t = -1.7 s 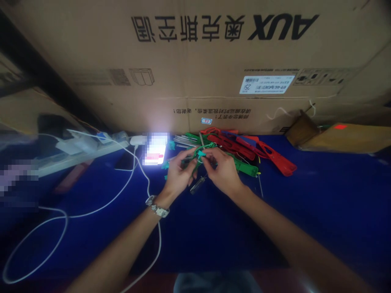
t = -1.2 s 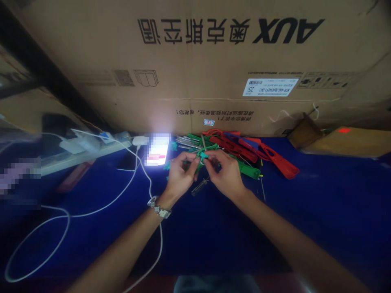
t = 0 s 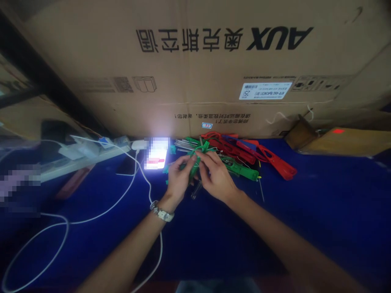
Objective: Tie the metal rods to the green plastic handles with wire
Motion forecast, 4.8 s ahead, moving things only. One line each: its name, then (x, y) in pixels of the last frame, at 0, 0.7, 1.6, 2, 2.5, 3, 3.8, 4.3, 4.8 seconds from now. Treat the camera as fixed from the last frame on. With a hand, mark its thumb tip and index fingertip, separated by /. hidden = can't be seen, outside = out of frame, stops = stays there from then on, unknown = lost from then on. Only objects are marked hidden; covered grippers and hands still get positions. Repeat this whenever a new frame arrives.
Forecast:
green plastic handle with wire: (197, 160) (206, 167) (201, 157) (200, 158) (199, 161) (198, 163) (198, 162) (199, 165) (199, 168)
right hand: (202, 164)/(194, 154) (205, 152)/(207, 159) (209, 157)/(211, 151) (207, 160)/(206, 154) (205, 164)/(206, 161) (204, 160)/(205, 161) (206, 157)/(209, 161) (209, 164)/(204, 160) (208, 167)/(207, 171)

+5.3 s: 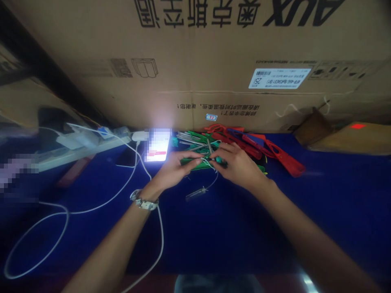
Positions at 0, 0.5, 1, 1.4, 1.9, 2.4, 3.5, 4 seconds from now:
green plastic handle with wire: (202, 161) (203, 153) (203, 153) (204, 153) (206, 154) (204, 151) (200, 151) (201, 150)
left hand: (202, 161)/(206, 159) (199, 153)/(202, 149) (202, 153)/(203, 148) (204, 151)/(203, 148) (205, 152)/(205, 148) (203, 152)/(203, 147) (197, 150)/(199, 145) (198, 150)/(200, 144)
right hand: (212, 160)/(211, 162) (219, 147)/(212, 144) (219, 142)/(219, 144) (218, 143)/(220, 143) (218, 144)/(215, 145) (216, 140)/(210, 143) (211, 147)/(207, 143) (213, 145)/(206, 141)

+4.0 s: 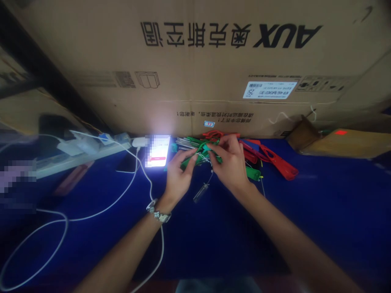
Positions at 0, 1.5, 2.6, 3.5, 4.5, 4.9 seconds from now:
green plastic handle with wire: (200, 155) (204, 157) (209, 155) (208, 145) (199, 157) (199, 160)
left hand: (197, 155)/(199, 150) (199, 157)/(198, 150) (208, 160)/(209, 157) (211, 166)/(204, 160) (201, 160)/(195, 167) (203, 168)/(200, 168)
right hand: (211, 151)/(205, 147) (211, 146)/(222, 135) (213, 143)/(211, 150) (204, 147)/(204, 150) (197, 165)/(200, 155) (198, 167)/(202, 161)

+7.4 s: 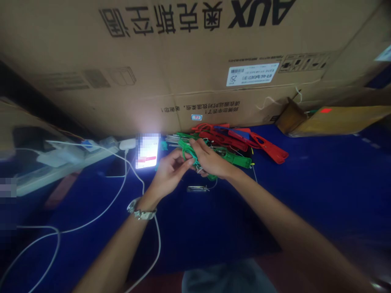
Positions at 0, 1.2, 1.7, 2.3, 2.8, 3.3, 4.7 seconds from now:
green plastic handle with wire: (192, 157) (197, 165) (195, 162) (188, 161) (189, 162) (191, 169) (197, 172)
long metal rod: hidden hidden hidden hidden (198, 140) (188, 127) (190, 124)
small clear tube on wire: (197, 189) (197, 189) (197, 189) (197, 189) (185, 193) (202, 181) (207, 176)
left hand: (197, 162)/(192, 162) (196, 156)/(197, 159) (194, 157)/(195, 153) (186, 153)/(186, 154) (188, 156)/(189, 156) (193, 161)/(194, 152) (199, 167)/(196, 145)
right hand: (187, 138)/(192, 150) (187, 145)/(192, 150) (184, 147)/(187, 149) (196, 159)/(204, 169) (191, 147)/(199, 149) (180, 133)/(190, 134) (189, 136)/(190, 131)

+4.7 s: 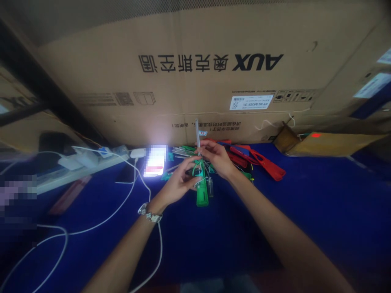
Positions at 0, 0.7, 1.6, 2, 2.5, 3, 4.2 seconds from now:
green plastic handle with wire: (202, 183) (201, 183) (194, 173) (194, 173) (193, 172) (193, 170) (195, 167)
long metal rod: (198, 139) (195, 137) (180, 130) (178, 129) (177, 128) (175, 127) (170, 123)
small clear tube on wire: (210, 187) (210, 184) (205, 173) (203, 170) (205, 170) (197, 175) (198, 174)
left hand: (204, 178)/(201, 158) (203, 177)/(201, 153) (193, 167)/(188, 144) (192, 167)/(186, 144) (192, 167)/(186, 143) (193, 165)/(185, 142) (194, 164)/(183, 141)
right hand: (197, 150)/(197, 145) (194, 148)/(194, 145) (203, 179)/(200, 171) (201, 171)/(203, 171) (204, 164)/(205, 169) (196, 178)/(199, 174) (199, 175)/(201, 174)

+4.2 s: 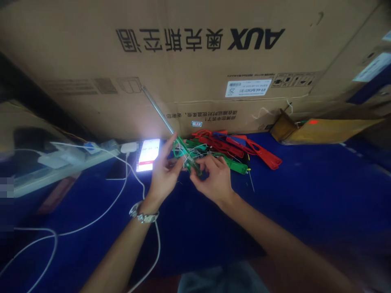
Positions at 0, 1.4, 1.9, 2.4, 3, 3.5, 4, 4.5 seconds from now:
green plastic handle with wire: (189, 160) (191, 166) (194, 169) (193, 175) (194, 175) (196, 176) (198, 176) (200, 173)
long metal rod: (159, 112) (159, 139) (164, 140) (161, 145) (159, 140) (163, 143) (162, 146) (160, 147)
small clear tube on wire: (193, 167) (191, 166) (194, 168) (193, 175) (194, 176) (196, 176) (198, 177) (200, 172)
left hand: (188, 156)/(176, 132) (189, 160)/(182, 142) (190, 162)/(177, 152) (172, 146)/(163, 150) (178, 148)/(175, 142) (177, 152)/(175, 145) (179, 156)/(174, 149) (180, 154)/(174, 150)
right hand: (194, 168)/(196, 167) (187, 176)/(194, 168) (190, 178)/(203, 172) (190, 184)/(205, 177) (190, 185)/(205, 179) (192, 186)/(206, 180) (194, 185)/(207, 180) (198, 179)/(209, 176)

